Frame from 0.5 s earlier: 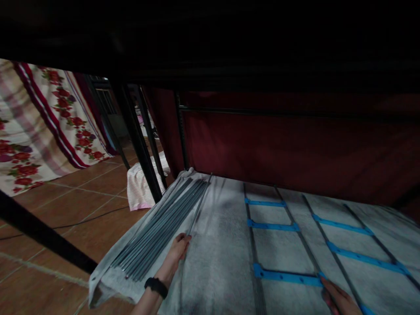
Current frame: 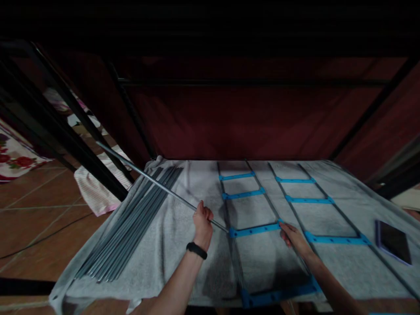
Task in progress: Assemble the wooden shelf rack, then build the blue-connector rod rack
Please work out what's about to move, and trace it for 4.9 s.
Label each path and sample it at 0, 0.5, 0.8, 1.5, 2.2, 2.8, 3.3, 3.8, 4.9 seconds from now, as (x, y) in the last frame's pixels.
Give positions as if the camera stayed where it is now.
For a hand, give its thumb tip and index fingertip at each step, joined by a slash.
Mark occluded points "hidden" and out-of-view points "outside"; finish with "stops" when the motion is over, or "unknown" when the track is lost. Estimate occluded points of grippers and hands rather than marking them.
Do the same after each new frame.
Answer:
gray metal rod: (163, 188) (195, 160) (199, 156) (258, 135) (260, 150) (257, 163) (257, 155) stops
gray metal rod: hidden hidden hidden hidden hidden hidden hidden (168, 199) (193, 128)
left hand: (204, 200)/(202, 214) (224, 200)/(221, 216) (229, 202)/(226, 217) (248, 209)/(242, 224) (248, 212)/(242, 225) (244, 233)/(241, 214) (150, 228)/(154, 222) (164, 215)/(163, 217) (217, 150)/(216, 161)

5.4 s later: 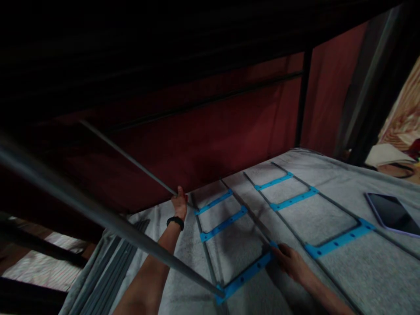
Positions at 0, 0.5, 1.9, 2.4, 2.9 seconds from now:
ladder-like rack side frame with blue connectors: (223, 225) (223, 225) (223, 225) (223, 220) (237, 210)
gray metal rod: (121, 227) (121, 227) (121, 227) outside hidden
gray metal rod: (138, 165) hidden (165, 163) (121, 196) (152, 267)
right hand: (272, 248)/(277, 259) (273, 248)/(278, 260) (269, 256)/(274, 257) (276, 236)/(285, 244) (280, 218)/(295, 223)

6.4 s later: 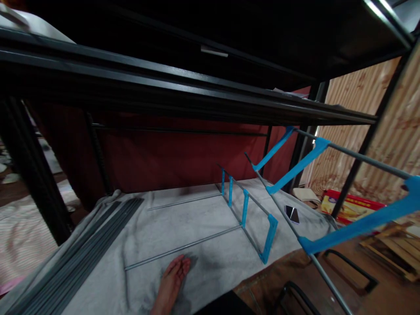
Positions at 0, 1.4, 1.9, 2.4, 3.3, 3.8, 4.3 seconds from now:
ladder-like rack side frame with blue connectors: hidden (136, 205) hidden hidden (127, 212) (131, 212) (135, 212)
gray metal rod: (184, 247) (184, 247) (184, 247) (198, 239) (200, 238) stops

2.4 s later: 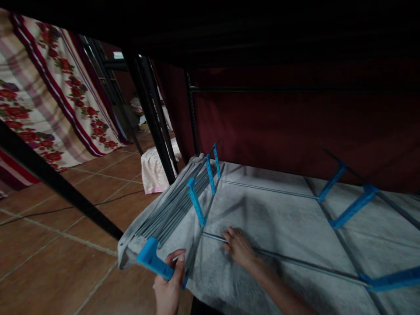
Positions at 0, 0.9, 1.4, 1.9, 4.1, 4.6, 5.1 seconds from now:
gray metal rod: (283, 257) (287, 258) (288, 259) (287, 257) (274, 251) (279, 256) hidden
right hand: (226, 243)/(221, 241) (228, 240)/(221, 239) (229, 242)/(223, 241) (225, 241)/(220, 240) (225, 242)/(220, 238) (252, 209)/(246, 208) (248, 190)/(244, 188)

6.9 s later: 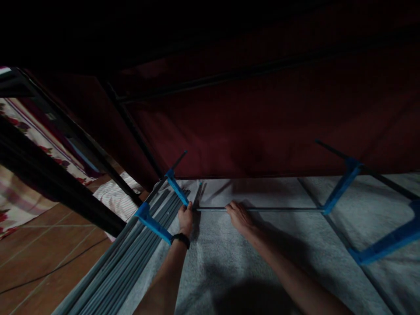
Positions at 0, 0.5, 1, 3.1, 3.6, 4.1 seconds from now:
ladder-like rack side frame with blue connectors: (155, 227) (154, 226) (154, 226) (154, 225) (154, 226) (165, 226)

